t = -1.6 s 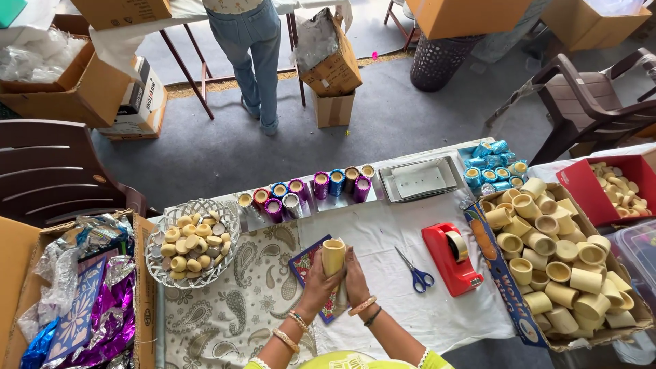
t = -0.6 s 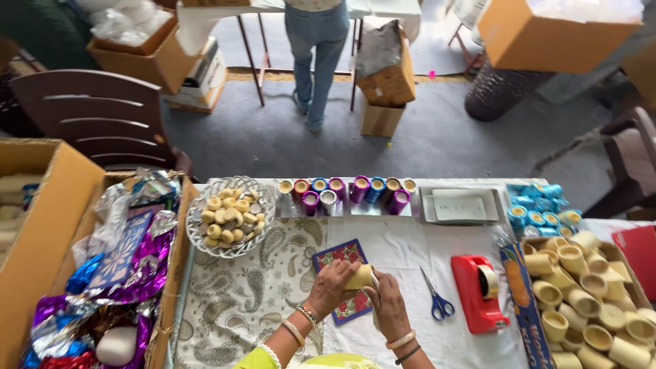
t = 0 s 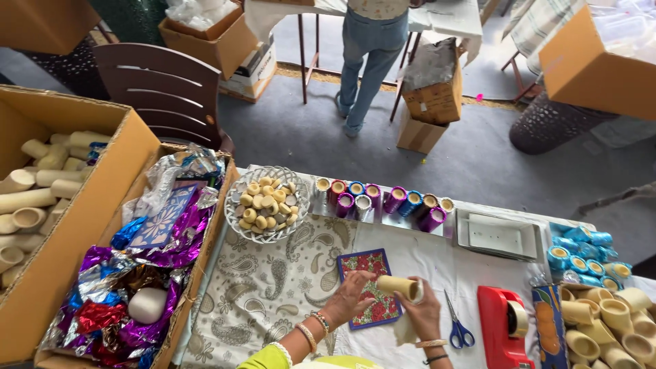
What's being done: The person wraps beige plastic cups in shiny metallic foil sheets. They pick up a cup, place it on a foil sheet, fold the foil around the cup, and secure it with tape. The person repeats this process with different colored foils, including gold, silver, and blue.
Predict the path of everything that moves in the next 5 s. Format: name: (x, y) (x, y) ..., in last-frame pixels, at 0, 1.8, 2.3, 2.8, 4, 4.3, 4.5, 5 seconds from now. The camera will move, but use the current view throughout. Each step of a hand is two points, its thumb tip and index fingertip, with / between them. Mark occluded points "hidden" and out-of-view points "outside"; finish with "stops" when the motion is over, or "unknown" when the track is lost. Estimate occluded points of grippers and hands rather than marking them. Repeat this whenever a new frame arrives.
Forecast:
beige plastic cup: (400, 288) hidden hidden hidden hidden hidden hidden (433, 273)
white wiping cloth: (405, 325) hidden hidden hidden hidden hidden hidden (445, 328)
blue metallic foil sheet: (127, 234) (134, 230) (138, 227) (115, 227) (71, 242) (44, 234) (104, 213) (283, 264)
left hand: (373, 303)/(374, 277) (122, 235)/(127, 229) (129, 230)/(132, 233) (112, 233)/(113, 224) (48, 252)/(56, 244) (39, 256)/(48, 246) (147, 262)/(155, 252) (304, 310)/(316, 306)

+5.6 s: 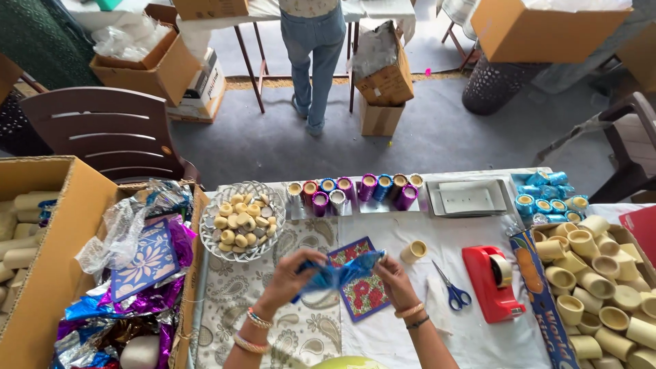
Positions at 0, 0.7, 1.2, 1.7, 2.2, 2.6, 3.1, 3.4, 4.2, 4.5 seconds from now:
blue metallic foil sheet: (336, 275) (352, 268) (356, 275) (356, 271) (359, 266) (358, 268) (355, 274) (355, 264) (356, 280) (360, 287)
left hand: (319, 275)/(324, 262) (315, 253)/(311, 248) (323, 257)/(318, 254) (322, 267)/(319, 267) (328, 264)/(329, 257) (326, 266)/(326, 258) (320, 275)/(318, 256) (317, 277)/(301, 239) (326, 298)/(327, 270) (308, 276)/(310, 270)
right hand: (377, 269)/(372, 263) (392, 254)/(391, 250) (392, 253)/(393, 252) (396, 250)/(393, 250) (398, 248)/(399, 254) (398, 248)/(397, 251) (390, 261)/(385, 250) (389, 274)/(383, 259) (380, 293)/(373, 276) (388, 277)/(379, 276)

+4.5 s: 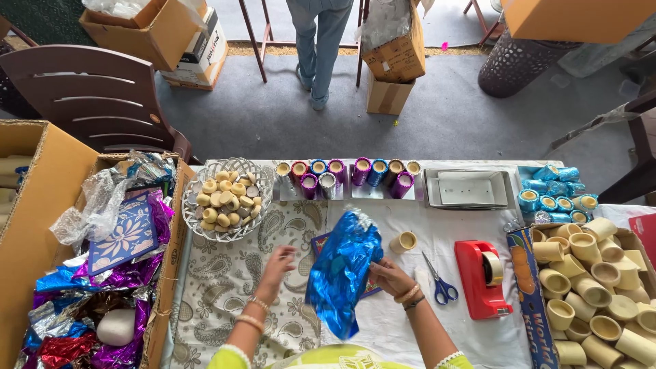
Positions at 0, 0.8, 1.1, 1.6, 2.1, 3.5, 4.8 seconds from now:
blue metallic foil sheet: (342, 270) (344, 257) (351, 267) (351, 269) (353, 264) (328, 250) (329, 280)
left hand: (292, 254)/(296, 248) (319, 235)/(324, 231) (305, 247)/(299, 232) (305, 255)/(311, 243) (294, 243)/(297, 232) (272, 234)/(272, 235) (338, 294)/(340, 267)
right hand: (373, 262)/(363, 260) (378, 252)/(372, 246) (393, 258)/(401, 243) (404, 258)/(402, 252) (412, 255)/(419, 248) (393, 257)/(394, 256) (375, 267)/(370, 254)

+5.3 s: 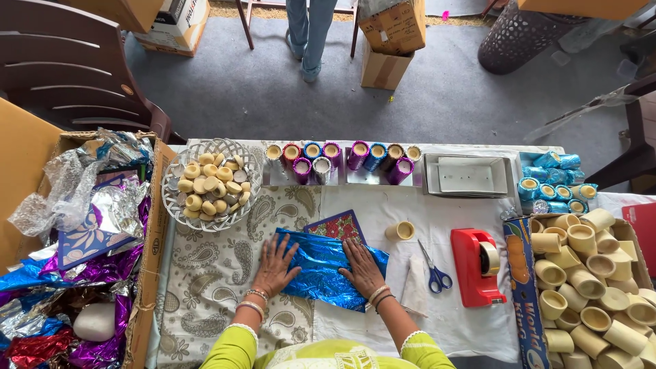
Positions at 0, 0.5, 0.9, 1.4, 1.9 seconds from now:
left hand: (301, 266)/(295, 241) (314, 263)/(308, 232) (292, 252)/(286, 226) (319, 253)/(322, 232) (324, 248)/(323, 238)
right hand: (338, 269)/(344, 240) (345, 271)/(354, 241) (355, 270)/(368, 240) (349, 267)/(351, 245) (342, 248)/(344, 234)

